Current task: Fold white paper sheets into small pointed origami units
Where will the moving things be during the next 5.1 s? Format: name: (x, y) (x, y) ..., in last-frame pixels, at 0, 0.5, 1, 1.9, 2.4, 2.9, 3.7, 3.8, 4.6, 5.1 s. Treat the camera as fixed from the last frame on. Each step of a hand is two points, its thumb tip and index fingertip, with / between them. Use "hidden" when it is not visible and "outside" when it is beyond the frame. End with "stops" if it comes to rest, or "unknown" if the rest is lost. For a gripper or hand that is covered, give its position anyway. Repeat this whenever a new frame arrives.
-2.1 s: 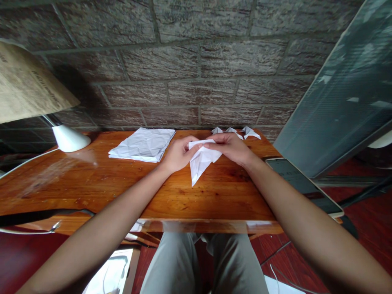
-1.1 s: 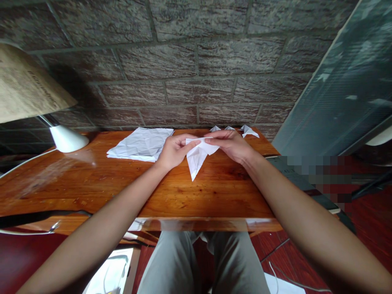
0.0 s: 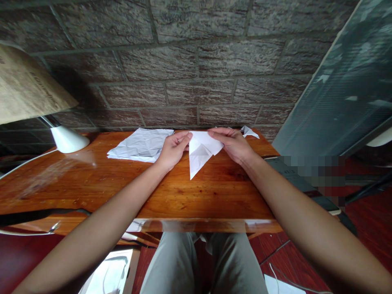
white folded origami paper: (202, 150) (197, 152) (198, 152) (199, 155) (199, 152) (198, 154) (197, 157) (196, 158) (198, 158) (204, 159)
left hand: (196, 134)/(198, 135) (194, 133)/(197, 133) (195, 134)/(198, 134) (199, 139)/(198, 141) (198, 136)/(197, 139) (198, 137)/(197, 140) (200, 141)/(200, 141) (199, 141)/(201, 140) (196, 135)/(195, 146) (202, 141)/(196, 147)
right hand: (208, 133)/(208, 130) (204, 138)/(202, 134) (204, 139)/(202, 136) (203, 139)/(202, 134) (207, 137)/(206, 135) (205, 139)/(203, 137) (199, 149)/(200, 149) (199, 148)/(200, 149) (199, 150)/(202, 152) (201, 145)/(201, 147)

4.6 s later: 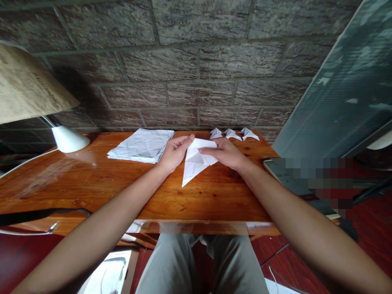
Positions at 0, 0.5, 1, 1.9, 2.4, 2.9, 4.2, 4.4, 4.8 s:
white folded origami paper: (198, 159) (204, 161) (205, 164) (205, 159) (204, 157) (206, 156) (210, 160) (206, 158) (212, 156)
left hand: (196, 137)/(195, 147) (202, 142)/(196, 149) (203, 148)/(201, 151) (204, 149)/(200, 151) (202, 146)/(199, 148) (201, 144)/(202, 146) (203, 147)/(202, 144) (200, 143)/(200, 142) (202, 147)/(203, 144)
right hand: (199, 151)/(202, 154) (201, 147)/(201, 148) (204, 142)/(206, 150) (205, 140)/(203, 143) (209, 140)/(206, 136) (207, 141)/(206, 141) (204, 145)/(203, 145) (207, 136)/(207, 145) (210, 135)/(211, 137)

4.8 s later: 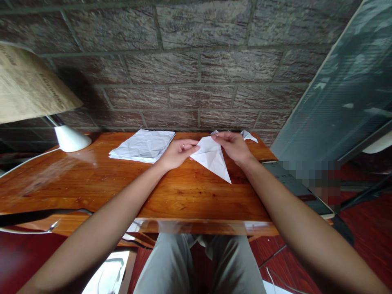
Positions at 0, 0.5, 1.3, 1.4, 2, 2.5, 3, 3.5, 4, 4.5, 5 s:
white folded origami paper: (211, 157) (216, 156) (210, 159) (208, 159) (208, 160) (215, 157) (210, 152) (202, 159) (206, 155) (203, 160) (206, 157)
right hand: (210, 136)/(210, 139) (213, 134)/(213, 136) (211, 133)/(208, 142) (209, 136)/(207, 141) (207, 148)/(204, 138) (214, 146)/(209, 141) (203, 136)/(207, 138) (196, 147)/(199, 144) (201, 147)/(204, 143) stops

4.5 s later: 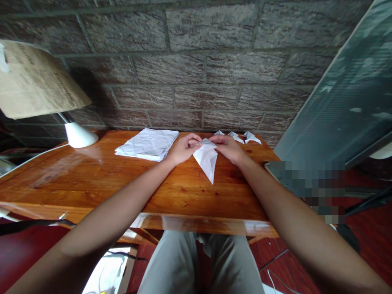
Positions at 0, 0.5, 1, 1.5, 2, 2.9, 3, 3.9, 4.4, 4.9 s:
white folded origami paper: (207, 158) (209, 155) (210, 157) (207, 149) (208, 152) (209, 148) (209, 148) (211, 145) (207, 141) (206, 136)
left hand: (204, 144)/(201, 141) (205, 143)/(203, 138) (208, 145)/(207, 144) (204, 143)/(200, 138) (205, 144)/(201, 144) (202, 136)/(204, 142) unknown
right hand: (207, 146)/(207, 141) (207, 146)/(206, 140) (206, 141)/(207, 141) (206, 142)/(206, 142) (206, 142)/(205, 142) (207, 137)/(207, 138) (206, 137)/(207, 138) (209, 133)/(209, 136) (218, 121)/(209, 132) (205, 138)/(208, 136)

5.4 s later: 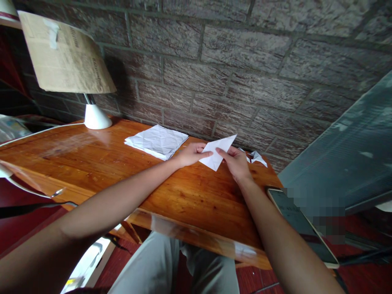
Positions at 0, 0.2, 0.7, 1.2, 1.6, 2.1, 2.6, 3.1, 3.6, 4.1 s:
white folded origami paper: (216, 152) (217, 151) (211, 151) (212, 143) (207, 148) (208, 148) (208, 150) stops
left hand: (215, 154)/(214, 153) (216, 160)/(214, 159) (213, 148)/(211, 145) (212, 151)/(212, 144) (212, 148)/(211, 148) (213, 147)/(211, 146) (211, 147)/(208, 144) (208, 143)/(207, 150) (209, 142)/(209, 146) (209, 144)/(210, 139)
right hand: (216, 147)/(217, 148) (218, 145)/(220, 143) (213, 149)/(212, 147) (217, 148)/(217, 146) (211, 152)/(213, 149) (214, 147)/(213, 151) (210, 149)/(208, 151) (211, 150)/(207, 150) (215, 147)/(216, 146) (214, 147)/(215, 145)

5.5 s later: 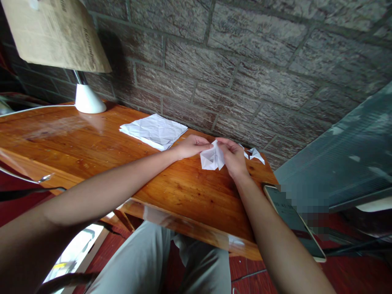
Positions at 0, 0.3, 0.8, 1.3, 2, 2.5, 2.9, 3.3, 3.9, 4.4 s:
white folded origami paper: (212, 157) (212, 156) (212, 159) (213, 157) (213, 150) (215, 149) (212, 150) (213, 148) (216, 146) (218, 147)
left hand: (215, 147)/(211, 152) (215, 147)/(211, 151) (216, 148)/(211, 151) (218, 147)/(213, 153) (215, 141)/(214, 142) (215, 140)/(212, 149) (212, 135)/(206, 146) (209, 134)/(207, 140) (211, 136)/(210, 137) (209, 143)/(213, 137)
right hand: (217, 143)/(215, 140) (216, 143)/(214, 139) (212, 143)/(212, 143) (217, 141)/(215, 140) (219, 137)/(214, 143) (218, 140)/(214, 146) (214, 143)/(211, 149) (217, 141)/(215, 149) (221, 140)/(217, 145) (225, 139)/(221, 143)

